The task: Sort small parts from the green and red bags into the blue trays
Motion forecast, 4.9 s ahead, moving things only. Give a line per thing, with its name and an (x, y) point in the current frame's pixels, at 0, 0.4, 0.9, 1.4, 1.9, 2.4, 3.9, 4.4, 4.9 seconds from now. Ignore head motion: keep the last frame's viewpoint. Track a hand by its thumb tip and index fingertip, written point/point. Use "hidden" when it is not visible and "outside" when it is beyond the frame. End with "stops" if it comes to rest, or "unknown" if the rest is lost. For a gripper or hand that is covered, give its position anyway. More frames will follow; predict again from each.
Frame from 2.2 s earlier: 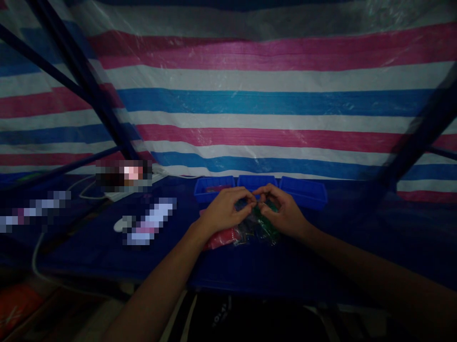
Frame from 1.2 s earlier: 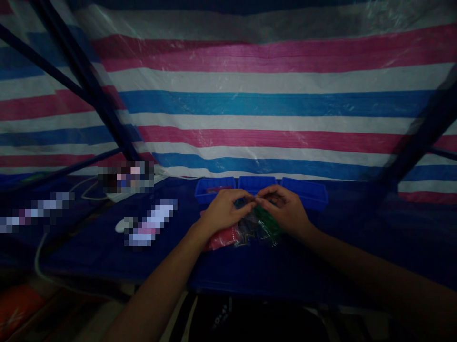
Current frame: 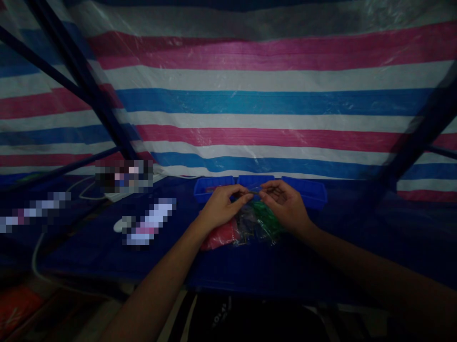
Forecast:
small clear parts bag: (256, 194) (255, 194) (262, 180) hidden hidden hidden hidden hidden hidden
small clear parts bag: hidden hidden hidden (242, 216) (247, 211) (253, 199) (257, 197) (251, 200) (252, 200)
left hand: (252, 196)/(254, 200) (251, 195)/(253, 197) (243, 189)/(246, 193) (242, 190)/(244, 195) (245, 191)/(246, 197) (251, 201)/(253, 201) (254, 201)/(259, 200) (253, 201)/(255, 196) (253, 203)/(257, 201)
right hand: (261, 194)/(263, 188) (259, 198)/(261, 189) (270, 186)/(267, 182) (247, 233)/(244, 228) (252, 212)/(247, 211) (257, 200)/(262, 185) (261, 198)/(261, 193) (255, 208)/(253, 192) (257, 204)/(251, 195)

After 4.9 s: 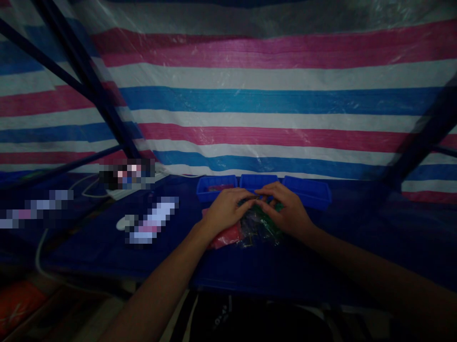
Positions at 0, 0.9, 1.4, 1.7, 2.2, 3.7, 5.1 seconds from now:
small clear parts bag: (256, 199) (255, 195) (253, 190) (252, 189) (250, 183) hidden hidden
left hand: (257, 202)/(260, 200) (249, 193)/(262, 190) (252, 193)/(248, 181) (252, 193)/(246, 179) (251, 190)/(246, 179) (245, 192)/(248, 177) (247, 191)/(250, 181)
right hand: (260, 203)/(255, 194) (266, 201)/(260, 198) (263, 201)/(258, 195) (264, 202)/(254, 193) (263, 203)/(253, 185) (252, 236)/(244, 229) (253, 222)/(246, 219)

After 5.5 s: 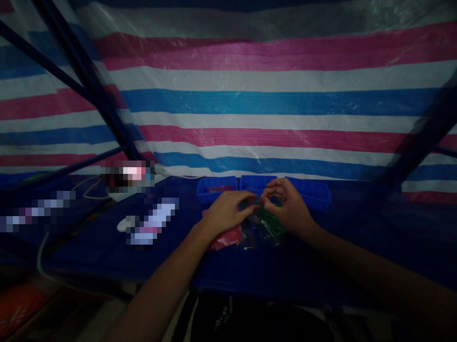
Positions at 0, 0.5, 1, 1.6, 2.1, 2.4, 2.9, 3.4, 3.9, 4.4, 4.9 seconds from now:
small clear parts bag: (260, 203) (257, 200) (257, 199) (261, 194) (258, 202) (259, 204) (257, 203) (254, 203) (257, 196) (259, 197) (261, 197)
left hand: (258, 208)/(260, 201) (255, 201)/(256, 201) (256, 198)/(258, 199) (254, 195)/(252, 196) (264, 207)/(263, 203) (264, 210)/(266, 206) (256, 204)/(260, 202) (252, 206)/(257, 205) (256, 195)/(257, 195) (257, 198)/(259, 197) (260, 200)/(264, 195)
right hand: (264, 201)/(269, 189) (259, 203)/(259, 193) (260, 201)/(259, 191) (268, 190)/(271, 187) (263, 207)/(256, 200) (260, 210)/(254, 203) (259, 210)/(253, 192) (260, 206)/(256, 204) (262, 202)/(257, 197) (262, 202)/(259, 200) (266, 202)/(267, 203)

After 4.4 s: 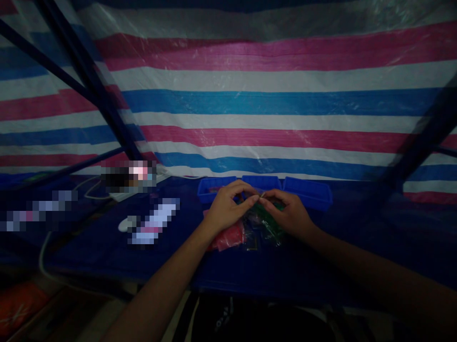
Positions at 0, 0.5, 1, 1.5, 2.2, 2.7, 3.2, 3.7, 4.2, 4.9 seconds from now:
left hand: (258, 198)/(260, 197) (261, 200)/(265, 195) (259, 199)/(261, 198) (253, 196)/(255, 194) (257, 196)/(259, 197) (253, 190)/(251, 176) (251, 192)/(253, 181) (251, 192)/(253, 183) stops
right hand: (263, 202)/(260, 200) (267, 202)/(268, 203) (263, 206)/(258, 201) (263, 198)/(262, 192) (262, 201)/(259, 199) (266, 195)/(265, 194) (268, 191)/(270, 198) (250, 243)/(242, 229) (252, 260)/(247, 236) (255, 239)/(249, 242)

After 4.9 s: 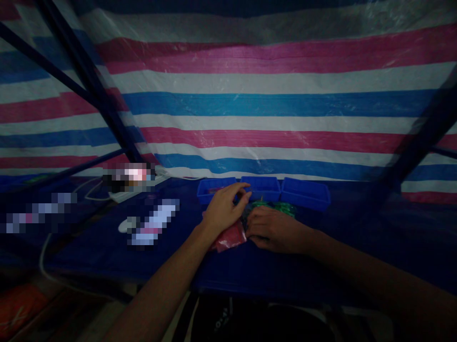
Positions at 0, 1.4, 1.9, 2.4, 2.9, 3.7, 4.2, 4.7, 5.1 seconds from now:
small clear parts bag: (249, 237) (256, 201) (258, 200) (257, 196) (258, 195) (256, 199) (256, 198) (259, 192) (267, 190)
left hand: (251, 194)/(254, 186) (255, 201)/(256, 201) (256, 201)/(257, 202) (256, 198)/(257, 199) (252, 194)/(252, 194) (255, 197)/(263, 199) (256, 197)/(260, 199) (253, 193)/(255, 187) (252, 196)/(255, 194)
right hand: (253, 239)/(248, 242) (260, 202)/(260, 195) (260, 201)/(263, 191) (262, 198)/(268, 189) (265, 193)/(273, 184) (262, 206)/(257, 196) (258, 203)/(257, 197) (261, 197)/(261, 199) (274, 182)/(273, 193)

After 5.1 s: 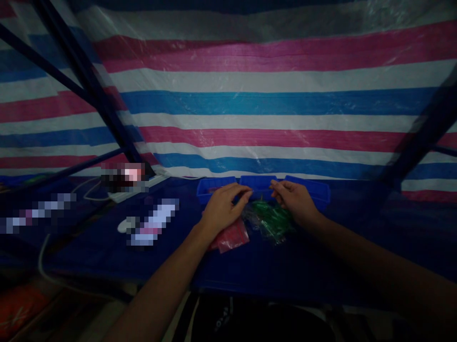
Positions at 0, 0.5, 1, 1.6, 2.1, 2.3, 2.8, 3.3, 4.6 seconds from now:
small green parts bag: (263, 209) (263, 209) (263, 209) (263, 209) (263, 209) (263, 210) (260, 202) (258, 196) (256, 194)
left hand: (252, 195)/(255, 193) (251, 195)/(253, 194) (251, 195)/(253, 195) (251, 196)/(254, 196) (251, 197)/(254, 197) (251, 197)/(254, 197) (262, 211)/(259, 177) (256, 200)/(256, 184) (256, 197)/(255, 199)
right hand: (274, 181)/(273, 193) (269, 185)/(268, 191) (277, 185)/(273, 177) (268, 198)/(265, 189) (262, 214)/(260, 201) (260, 218)/(257, 212) (262, 207)/(263, 189) (260, 203)/(262, 184) (260, 200)/(261, 193)

